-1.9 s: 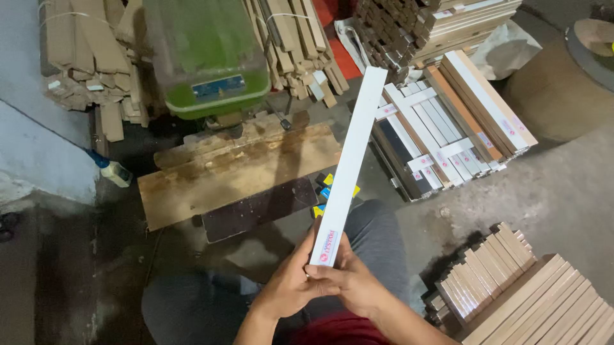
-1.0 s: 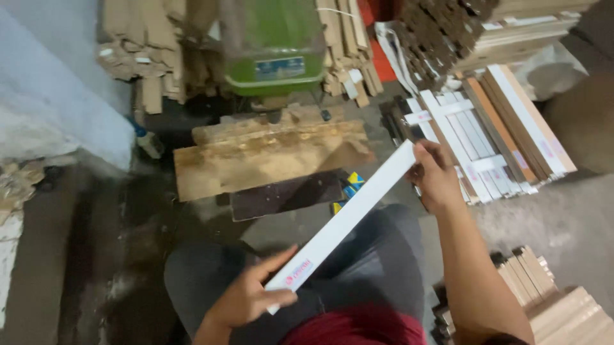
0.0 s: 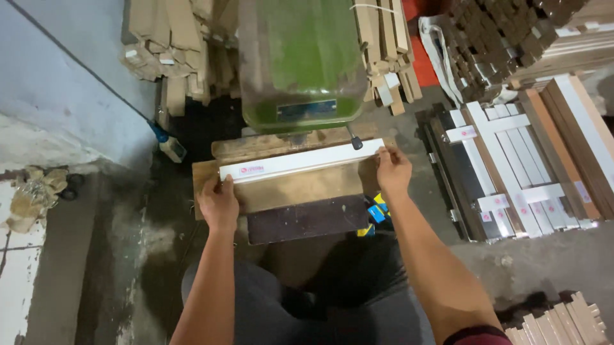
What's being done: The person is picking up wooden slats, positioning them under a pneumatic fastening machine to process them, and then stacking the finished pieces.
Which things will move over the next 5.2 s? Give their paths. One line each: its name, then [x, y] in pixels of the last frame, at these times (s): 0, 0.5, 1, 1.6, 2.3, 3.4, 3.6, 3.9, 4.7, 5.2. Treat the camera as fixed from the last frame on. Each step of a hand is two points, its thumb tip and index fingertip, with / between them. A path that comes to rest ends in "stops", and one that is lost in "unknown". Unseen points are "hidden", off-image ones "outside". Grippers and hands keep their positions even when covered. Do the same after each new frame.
white-faced wooden slat bundle: [302, 162] [298, 151] [297, 154] [297, 151] [296, 150] [293, 149] [295, 150] stops
drill press feed handle with black knobs: [356, 141] [356, 141] [356, 141] [356, 141] [356, 141] [355, 138] [355, 138] [333, 134] [363, 126] [337, 136]
left hand: [233, 179]/[223, 182] [224, 171]/[211, 167] [223, 172]/[211, 167] [231, 174]/[203, 167] [291, 177]/[285, 156] [288, 176]/[282, 154] [291, 177]/[283, 156] [289, 178]/[283, 157] [292, 180]/[287, 155] [297, 180]/[288, 155]
right hand: [382, 149]/[379, 151] [381, 145]/[379, 144] [383, 150]/[380, 149] [383, 148]/[378, 145] [384, 148]/[380, 147] [353, 41]/[344, 46] [365, 27]/[357, 32] [380, 96]/[368, 81] [365, 135]/[363, 125] [374, 79]/[367, 71]

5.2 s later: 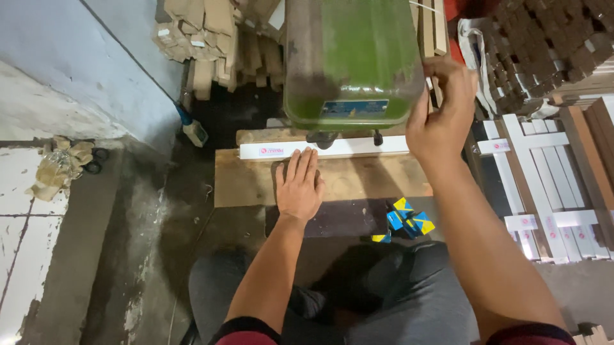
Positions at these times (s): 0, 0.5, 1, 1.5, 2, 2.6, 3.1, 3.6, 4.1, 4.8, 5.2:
white-faced wooden slat bundle: [324, 149] [325, 149] [324, 150] [322, 147] [324, 147] [361, 151] stops
drill press feed handle with black knobs: [378, 138] [403, 128] [389, 143] [389, 143] [389, 143] [389, 143] [389, 143] [389, 143] [382, 141] [398, 139] [408, 101]
left hand: [320, 177]/[314, 151] [320, 177]/[315, 151] [318, 178]/[315, 153] [251, 164]/[235, 164] [251, 160]/[239, 156] [282, 161]/[274, 155] [284, 157]/[273, 155] [286, 161]/[270, 159] [307, 167]/[309, 148] [306, 168]/[308, 146] [307, 168]/[314, 148]
right hand: [429, 81]/[422, 72] [409, 49]/[405, 65] [417, 142]/[417, 140] [404, 149]/[405, 151] [407, 147]/[408, 151] [445, 156]/[442, 157] [442, 152]/[443, 152] [446, 148]/[451, 146] [386, 141]/[380, 141] [404, 34]/[402, 37] [418, 113]/[420, 94]

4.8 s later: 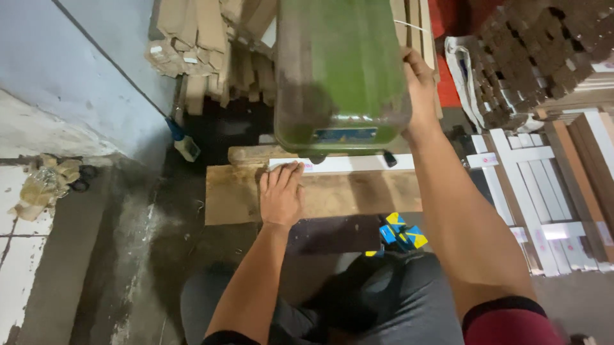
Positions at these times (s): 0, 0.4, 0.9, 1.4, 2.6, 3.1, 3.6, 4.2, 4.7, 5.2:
white-faced wooden slat bundle: [353, 164] [354, 165] [354, 166] [351, 163] [367, 166] [387, 165] stops
drill press feed handle with black knobs: [390, 158] [398, 124] [394, 139] [380, 167] [378, 162] [378, 162] [378, 162] [378, 164] [379, 163] [372, 163]
left hand: [299, 186]/[301, 165] [299, 187]/[307, 167] [305, 191]/[311, 169] [304, 184]/[309, 168] [286, 174]/[285, 174] [304, 167]/[303, 167] stops
right hand: [393, 60]/[391, 62] [408, 137]/[409, 120] [403, 153]/[398, 143] [411, 73]/[409, 79] [445, 164]/[445, 167] [458, 170]/[457, 171] [462, 163]/[466, 162] [388, 171]/[380, 168] [354, 93]/[347, 97] [404, 95]/[401, 73]

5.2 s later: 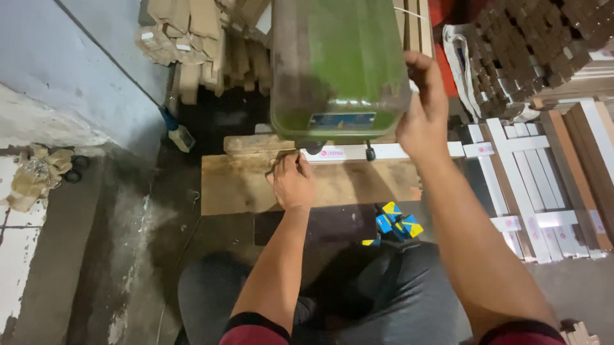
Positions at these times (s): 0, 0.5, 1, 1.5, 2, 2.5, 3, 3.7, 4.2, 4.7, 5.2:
white-faced wooden slat bundle: [382, 151] [382, 153] [382, 153] [381, 151] [383, 149] [382, 152] [349, 164] [272, 156] stops
drill press feed handle with black knobs: [370, 152] [391, 136] [398, 130] [371, 151] [373, 148] [376, 151] [376, 151] [376, 151] [376, 151] [369, 149] [384, 132]
left hand: [300, 158]/[300, 162] [301, 158]/[298, 159] [302, 158]/[298, 158] [301, 159]/[297, 162] [302, 159]/[297, 159] [300, 159]/[298, 160] [258, 174]/[256, 170] [185, 167]/[181, 165] [291, 174]/[286, 151] [300, 179]/[299, 156] [299, 178]/[299, 157]
right hand: [404, 82]/[401, 59] [394, 157]/[393, 138] [401, 135]/[397, 126] [408, 61]/[406, 68] [380, 108]/[376, 101] [455, 151]/[460, 148] [435, 171]/[435, 165] [355, 158]/[352, 162] [362, 157]/[360, 156] [375, 145]/[368, 160] [372, 44]/[367, 45]

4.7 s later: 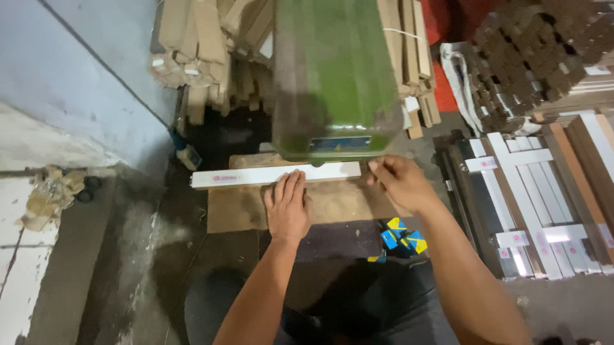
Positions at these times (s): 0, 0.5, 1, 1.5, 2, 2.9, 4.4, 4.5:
white-faced wooden slat bundle: [276, 175] [277, 177] [278, 177] [277, 177] [279, 176] [278, 176] [242, 178] [242, 180]
drill press feed handle with black knobs: [370, 167] [384, 152] [403, 131] [393, 155] [370, 171] [380, 169] stops
left hand: [304, 197]/[303, 174] [303, 196]/[303, 175] [304, 197]/[304, 173] [307, 199]/[308, 174] [308, 200]/[307, 173] [307, 197]/[307, 175] [277, 183]/[260, 162] [297, 191]/[286, 167]
right hand: [376, 164]/[370, 178] [370, 68]/[365, 69] [398, 137]/[400, 118] [393, 166]/[392, 154] [405, 100]/[405, 96] [384, 180]/[365, 181] [336, 183]/[335, 183] [351, 182]/[349, 184]

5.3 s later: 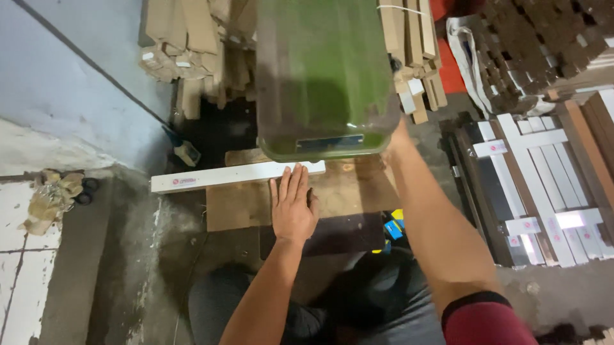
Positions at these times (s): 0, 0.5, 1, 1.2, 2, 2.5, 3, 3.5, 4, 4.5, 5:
white-faced wooden slat bundle: [239, 174] [237, 177] [237, 177] [237, 177] [238, 176] [237, 176] [238, 175] [298, 188] [367, 166] stops
drill press feed handle with black knobs: [394, 65] [378, 169] [390, 154] [390, 154] [375, 171] [381, 161] [381, 161] [381, 161] [381, 161] [381, 161] [375, 160]
left hand: [313, 195]/[305, 168] [312, 195]/[304, 168] [312, 196]/[305, 168] [313, 196]/[307, 169] [314, 195]/[306, 167] [313, 197]/[308, 170] [167, 180]/[128, 183] [233, 202]/[204, 183] [302, 180]/[293, 163] [300, 179]/[292, 162] [297, 182]/[293, 165]
right hand: [353, 108]/[350, 109] [394, 66]/[387, 49] [395, 170]/[390, 156] [395, 166]/[389, 155] [396, 64]/[393, 59] [374, 154]/[373, 154] [314, 169]/[319, 171] [379, 177]/[385, 174] [449, 159]/[453, 158] [447, 155]/[450, 152] [374, 163]/[374, 160]

